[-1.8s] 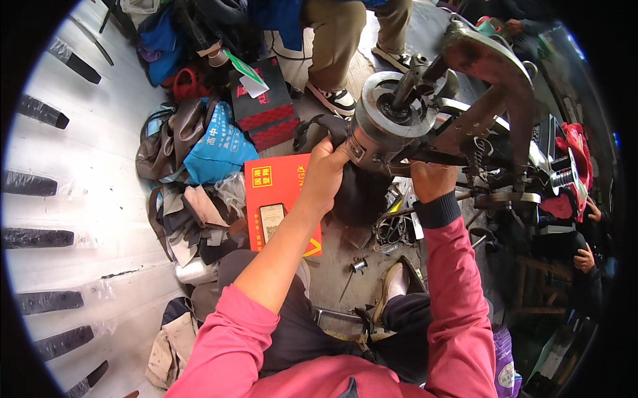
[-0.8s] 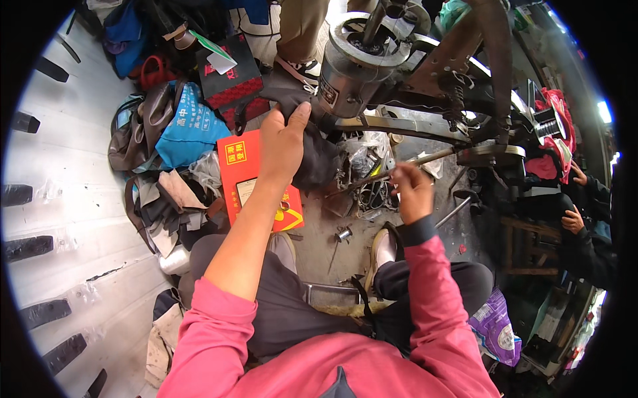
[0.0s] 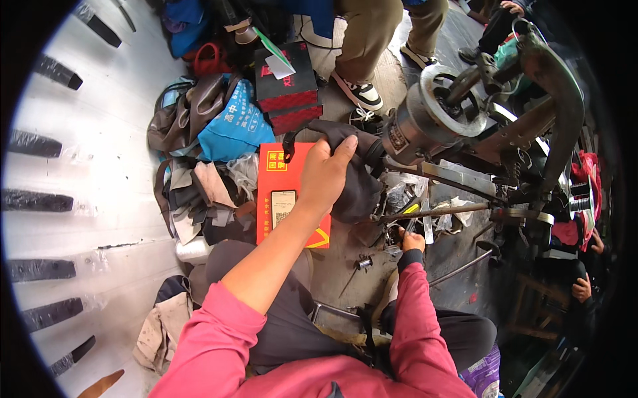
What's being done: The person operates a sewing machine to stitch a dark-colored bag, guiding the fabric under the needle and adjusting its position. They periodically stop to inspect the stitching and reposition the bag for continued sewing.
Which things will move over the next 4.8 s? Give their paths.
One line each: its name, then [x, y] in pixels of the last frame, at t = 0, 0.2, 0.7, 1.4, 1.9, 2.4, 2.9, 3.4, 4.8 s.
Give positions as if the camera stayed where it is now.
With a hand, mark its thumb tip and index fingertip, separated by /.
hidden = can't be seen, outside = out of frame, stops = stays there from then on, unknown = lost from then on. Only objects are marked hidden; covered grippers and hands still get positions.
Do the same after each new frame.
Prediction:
dark brown zippered waist bag: [354, 174] [360, 172] [358, 174] [358, 175] [359, 175] [360, 174] [354, 163] [347, 166] [342, 214]
large black-handled scissors: [404, 232] [408, 254] [375, 238] [376, 226] [376, 224] [377, 220] [397, 221] [395, 219] [407, 235]
left hand: [352, 136]/[358, 140] [357, 136]/[360, 140] [360, 139]/[364, 140] [359, 139]/[366, 142] [362, 139]/[367, 142] [363, 135]/[366, 139] [352, 125]/[362, 128] [343, 124]/[354, 128] [349, 190]/[355, 187]
right hand: [400, 228]/[405, 239] [393, 247]/[397, 248] [407, 235]/[362, 263] [405, 220]/[361, 248] [404, 219]/[361, 245] [405, 218]/[365, 245] [416, 221]/[384, 244] [383, 240]/[391, 243] [348, 245]/[347, 231]

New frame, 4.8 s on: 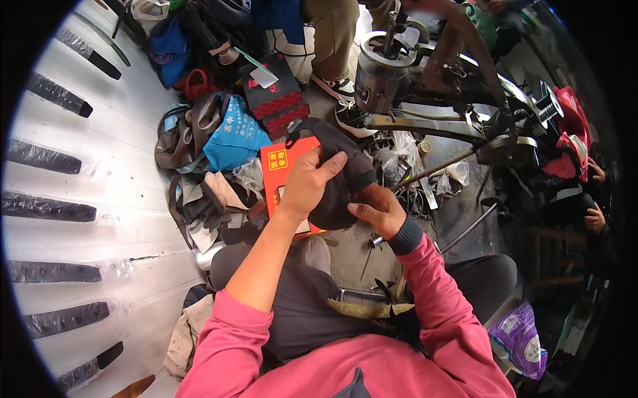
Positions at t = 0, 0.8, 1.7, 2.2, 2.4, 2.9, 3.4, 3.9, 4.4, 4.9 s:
dark brown zippered waist bag: [341, 179] [345, 222] [344, 240] [351, 236] [351, 240] [350, 246] [344, 250] [343, 251] [345, 253] [347, 260]
left hand: [341, 153]/[346, 152] [349, 186]/[353, 182] [316, 236]/[329, 211] [332, 232]/[330, 235] [335, 238]/[339, 231] [337, 243]/[340, 236] [339, 252]/[342, 239] [335, 246]/[335, 240] [341, 257]/[341, 247] [344, 258]/[348, 248]
right hand: [353, 207]/[350, 197] [360, 218]/[355, 231] [358, 262]/[347, 228] [360, 247]/[357, 252] [361, 249]/[357, 255] [356, 255]/[356, 259] [355, 267]/[348, 257] [354, 271]/[357, 265] [361, 272]/[363, 268] [363, 273]/[365, 271]

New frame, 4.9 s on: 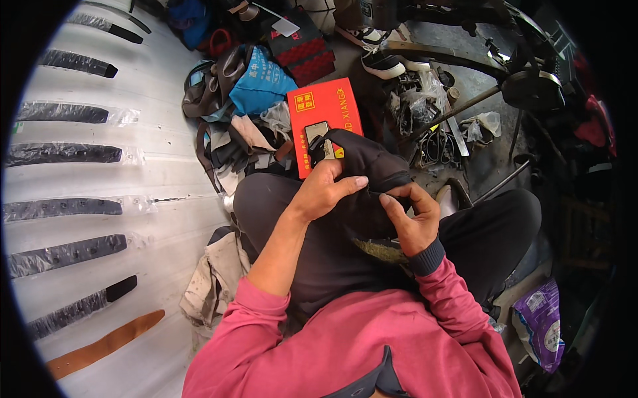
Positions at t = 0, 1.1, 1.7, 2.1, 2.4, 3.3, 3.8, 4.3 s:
dark brown zippered waist bag: [369, 184] [347, 172] [331, 173] [324, 181] [334, 173] [292, 188] [300, 186] [296, 191]
left hand: [365, 180]/[370, 172] [306, 169]/[314, 132] [250, 166]/[274, 132] [230, 161]/[264, 139] [244, 154]/[275, 130] [321, 228]/[318, 220] [337, 214]/[331, 216] [331, 217]/[334, 223]
right hand: [385, 198]/[388, 198] [395, 198]/[393, 187] [414, 178]/[407, 175] [390, 203]/[391, 193] [383, 200]/[386, 195] [346, 213]/[348, 214] [350, 215]/[357, 211] [344, 221]/[350, 206]

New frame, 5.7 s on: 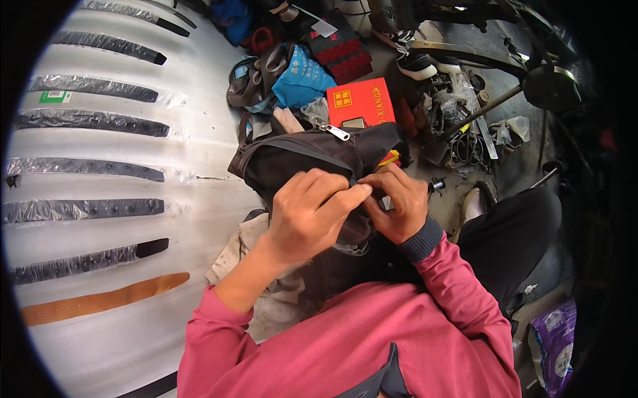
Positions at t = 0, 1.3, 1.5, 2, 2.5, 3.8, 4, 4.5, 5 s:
dark brown zippered waist bag: [314, 167] [308, 186] [303, 201] [321, 220] [346, 214] [325, 184] [327, 176] [348, 156] [385, 89]
left hand: [353, 197]/[357, 190] [347, 259]/[358, 262] [340, 309]/[343, 313] [337, 345]/[342, 344] [273, 283]/[257, 264] [283, 159]/[300, 157] [290, 152]/[308, 151] [314, 130]/[331, 135] [340, 67]/[363, 63]
right hand: [366, 192]/[367, 182] [378, 180]/[385, 180] [382, 174]/[388, 176] [397, 166]/[400, 172] [398, 168]/[402, 170] [358, 189]/[376, 198] [367, 184]/[365, 195] [396, 127]/[369, 146] [429, 54]/[403, 68]

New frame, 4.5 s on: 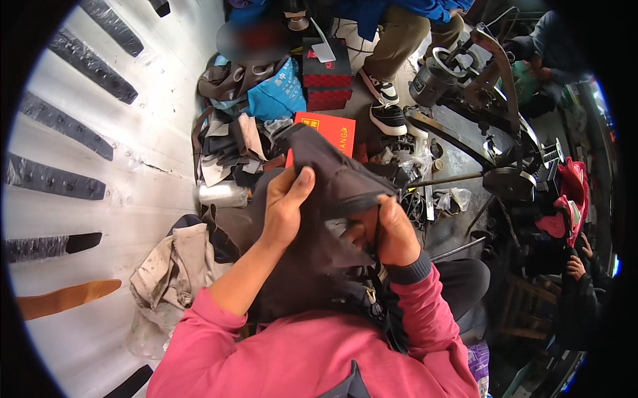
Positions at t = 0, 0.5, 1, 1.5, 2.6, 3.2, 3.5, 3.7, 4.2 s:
dark brown zippered waist bag: [334, 204] [370, 142] [369, 118] [372, 118] [402, 131] [409, 150] [408, 148] [409, 148] [406, 143]
left hand: [310, 168]/[322, 178] [340, 105]/[358, 108] [335, 89]/[353, 88] [339, 87]/[357, 86] [383, 102]/[395, 104] [407, 96]/[413, 101] [404, 111]/[407, 118] [406, 106]/[410, 113] [410, 103]/[410, 113]
right hand: [391, 195]/[350, 197] [424, 127]/[390, 126] [396, 113]/[380, 110] [387, 120]/[381, 117] [428, 142]/[419, 142] [435, 145]/[428, 141] [438, 146]/[431, 141] [443, 147]/[434, 142] [464, 148]/[461, 145]

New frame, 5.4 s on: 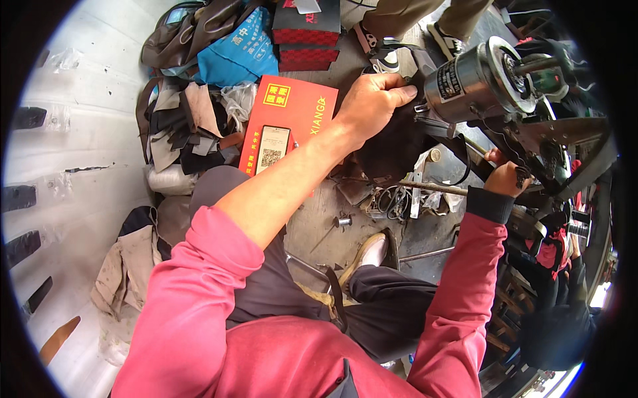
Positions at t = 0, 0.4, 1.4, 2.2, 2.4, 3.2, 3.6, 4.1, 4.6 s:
dark brown zippered waist bag: [394, 144] [393, 142] [393, 135] [404, 136] [399, 139] [399, 158] [400, 157] [401, 146] [406, 154]
left hand: [414, 89]/[409, 104] [412, 89]/[416, 98] [408, 87]/[410, 96] [386, 138]/[389, 122] [388, 167]/[402, 147] [374, 155]/[395, 139] [366, 149]/[386, 140] [370, 152]/[388, 144] [379, 154]/[396, 150]
right hand: [506, 151]/[500, 143] [544, 238]/[546, 235] [533, 235]/[531, 237] [485, 200]/[488, 192] [471, 155]/[473, 148] [415, 154]/[411, 156] [450, 153]/[450, 147] [433, 121]/[438, 124] [420, 125]/[424, 127]

